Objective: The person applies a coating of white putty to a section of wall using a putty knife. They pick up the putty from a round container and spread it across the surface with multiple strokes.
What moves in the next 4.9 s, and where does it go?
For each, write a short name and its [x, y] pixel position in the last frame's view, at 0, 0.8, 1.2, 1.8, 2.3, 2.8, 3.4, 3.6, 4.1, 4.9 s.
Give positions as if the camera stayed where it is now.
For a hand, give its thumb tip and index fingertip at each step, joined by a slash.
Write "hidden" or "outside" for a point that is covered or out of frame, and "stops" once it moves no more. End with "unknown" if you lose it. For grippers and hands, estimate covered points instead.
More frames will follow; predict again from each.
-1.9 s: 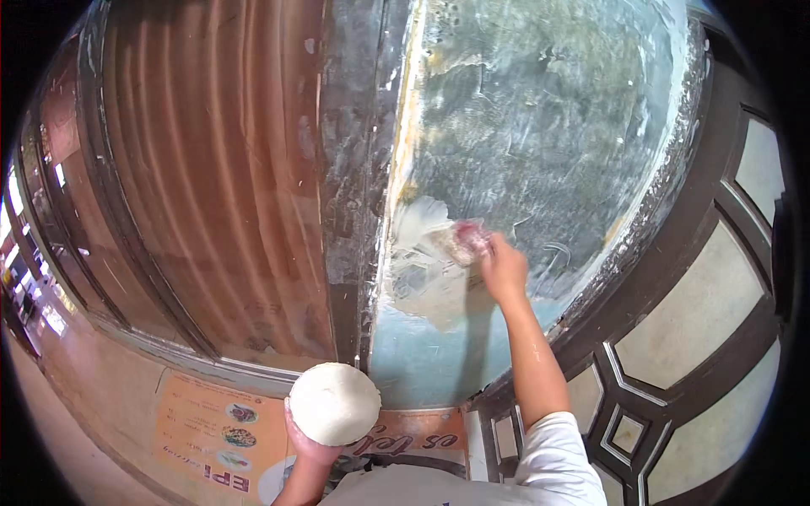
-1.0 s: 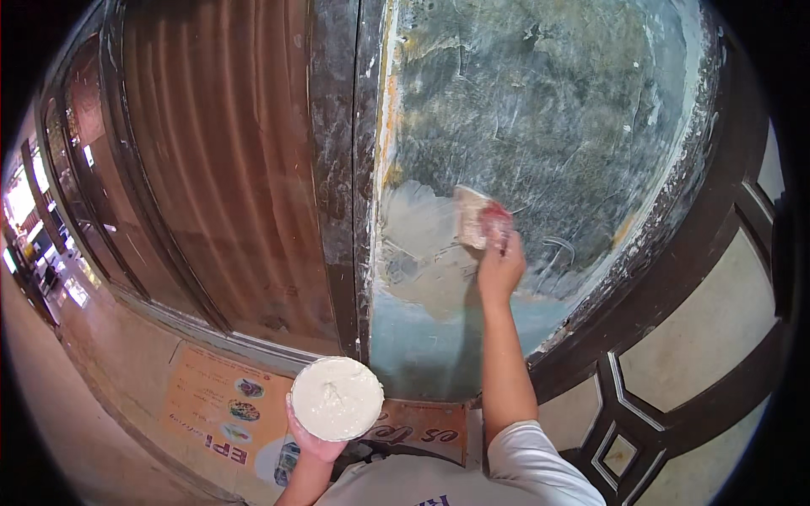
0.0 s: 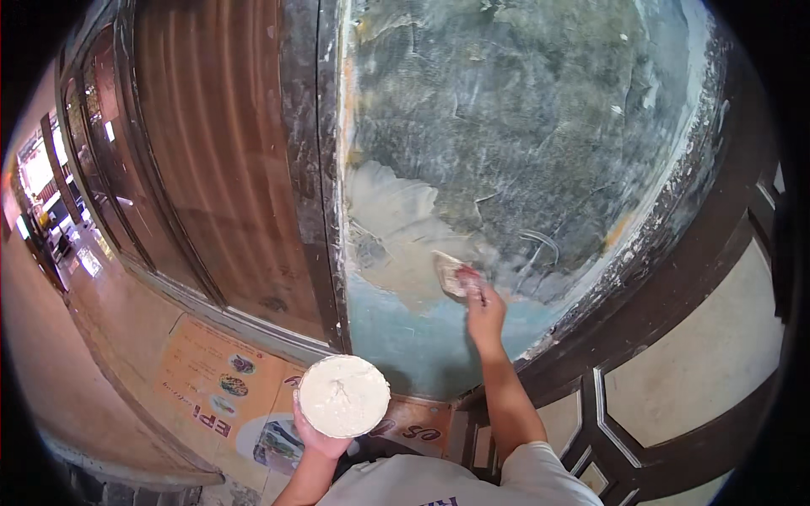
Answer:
round container of white putty: [343, 396] [401, 384] [389, 380] [327, 363] [325, 369] [333, 377] [370, 387] [374, 387] [366, 376] [354, 360]
red putty knife: [458, 277] [460, 352] [450, 352] [418, 359] [483, 306] [482, 302] [489, 287] [503, 291] [475, 296] [495, 298]
left hand: [293, 391]/[328, 368] [349, 372]/[390, 354] [336, 366]/[380, 348] [276, 350]/[316, 332] [278, 353]/[317, 339] [284, 363]/[320, 345] [322, 377]/[357, 358] [326, 377]/[363, 356] unknown
right hand: [489, 284]/[486, 285] [483, 342]/[474, 333] [461, 340]/[455, 336] [433, 361]/[434, 353] [494, 311]/[496, 304] [494, 306]/[497, 300] [488, 299]/[490, 294] [506, 299]/[507, 294] [492, 305]/[493, 301] [500, 305]/[502, 298]

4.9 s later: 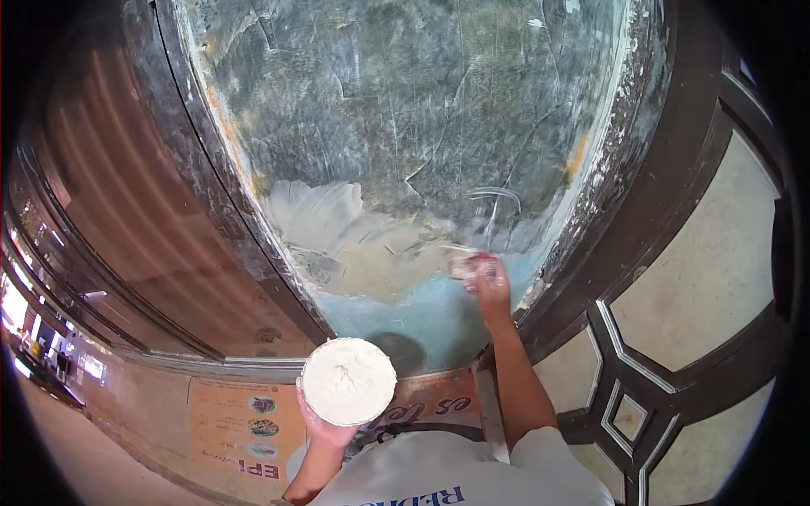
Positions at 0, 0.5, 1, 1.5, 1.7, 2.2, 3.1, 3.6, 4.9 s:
round container of white putty: [348, 381] [358, 381] [375, 388] [415, 375] [421, 379] [380, 390] [308, 396] [282, 393] [279, 392]
red putty knife: [468, 263] [461, 268] [507, 255] [465, 329] [467, 331] [441, 348] [335, 223] [297, 113] [315, 110]
left hand: [296, 382]/[328, 355] [306, 383]/[340, 356] [322, 393]/[351, 361] [359, 380]/[395, 347] [363, 380]/[403, 349] [323, 394]/[359, 360] [261, 398]/[291, 369] [239, 397]/[261, 369] [237, 395]/[265, 366]
right hand: [476, 269]/[476, 260] [468, 274]/[469, 268] [512, 265]/[513, 256] [477, 315]/[464, 308] [477, 320]/[469, 310] [468, 341]/[464, 330] [348, 231]/[365, 206] [314, 121]/[332, 99] [326, 116]/[350, 101]

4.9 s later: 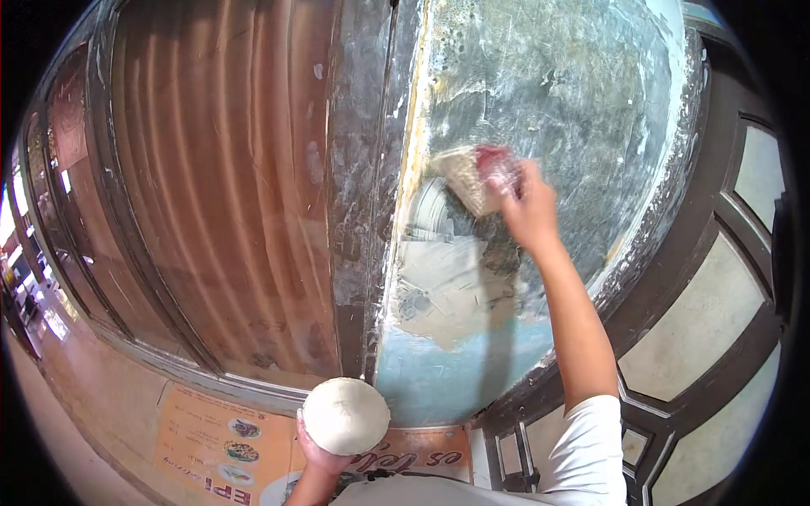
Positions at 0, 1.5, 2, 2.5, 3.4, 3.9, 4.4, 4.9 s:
round container of white putty: [346, 416] [355, 415] [351, 414] [362, 416] [382, 418] [409, 425] [445, 398] [475, 405]
red putty knife: [480, 176] [486, 188] [474, 204] [473, 236] [528, 228] [511, 311] [482, 348] [497, 366]
left hand: [295, 415]/[331, 388] [312, 413]/[339, 388] [301, 410]/[333, 386] unknown
right hand: [492, 185]/[507, 179] [491, 205]/[504, 199] [493, 206]/[506, 201] [499, 234]/[511, 228] [537, 235]/[544, 231] [521, 305]/[520, 299] [496, 337]/[484, 326] [508, 357]/[497, 345]

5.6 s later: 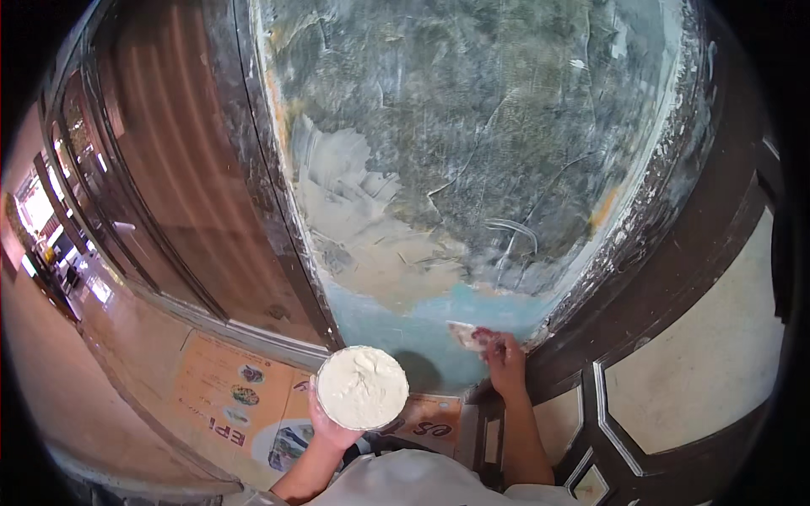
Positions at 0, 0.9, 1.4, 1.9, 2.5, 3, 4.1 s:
round container of white putty: [362, 387] [313, 374] [325, 369] [328, 372] [344, 377] [359, 379] [370, 358]
red putty knife: [475, 338] [494, 271] [454, 281] [483, 268] [488, 265] [470, 294] [438, 305]
left hand: [310, 377]/[349, 358] [265, 363]/[301, 344] [277, 354]/[315, 339] [280, 357]/[317, 341] [294, 364]/[331, 346] [310, 366]/[347, 350] [319, 350]/[356, 330]
right hand: [485, 344]/[484, 339] [499, 282]/[500, 272] [475, 288]/[475, 279] [481, 283]/[481, 275] [489, 278]/[485, 276] [502, 297]/[499, 288] [463, 298]/[456, 294]

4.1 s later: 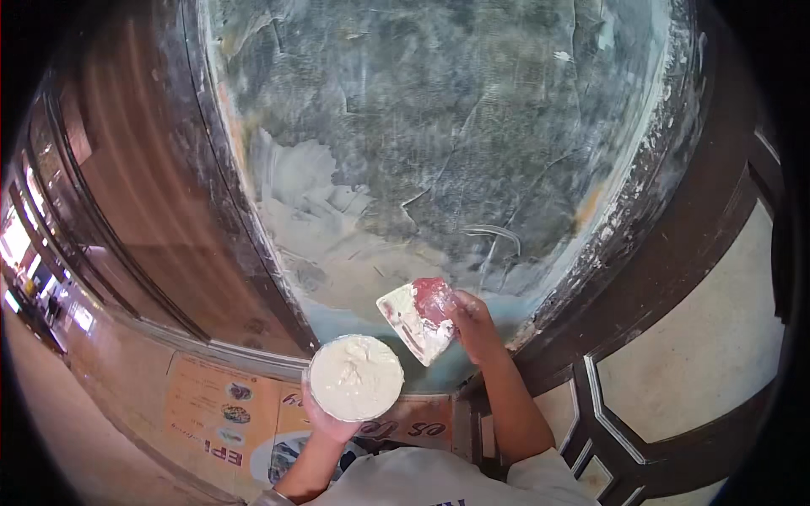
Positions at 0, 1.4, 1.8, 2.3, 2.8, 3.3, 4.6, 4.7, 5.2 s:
round container of white putty: [356, 377] [316, 390] [310, 392] [318, 397] [326, 402] [308, 400] [263, 396] stops
red putty knife: [420, 316] [395, 360] [442, 292] [469, 282] [437, 292] [467, 271] [341, 298] [376, 285] [357, 290]
left hand: [303, 374]/[338, 349] [266, 379]/[304, 360] [261, 383]/[298, 363] unknown
right hand: [446, 307]/[438, 303] [403, 363]/[407, 356] [453, 298]/[458, 289] [470, 291]/[474, 281] [449, 295]/[455, 287] [461, 285]/[470, 273] [365, 304]/[372, 295] [375, 296]/[383, 290] [366, 302]/[372, 295]

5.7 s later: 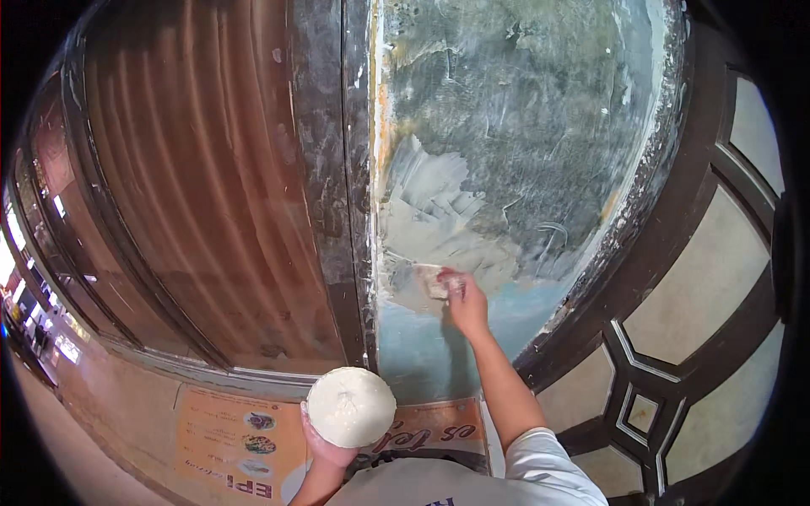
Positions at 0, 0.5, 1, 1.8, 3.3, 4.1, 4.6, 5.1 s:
round container of white putty: [351, 407] [355, 409] [366, 411] [409, 402] [394, 400] [365, 398] [347, 396] [345, 399]
red putty knife: [439, 281] [496, 272] [502, 285] [505, 288] [480, 282] [436, 262] [404, 274] [461, 203]
left hand: [300, 406]/[331, 382] [305, 406]/[338, 383] [316, 406]/[349, 382] [358, 401]/[389, 376] [344, 402]/[372, 374] unknown
right hand: [468, 280]/[472, 274] [503, 283]/[502, 276] [503, 293]/[501, 287] [504, 299]/[503, 290] [488, 293]/[482, 289] [455, 270]/[451, 262] [429, 274]/[430, 263] [462, 218]/[466, 206]

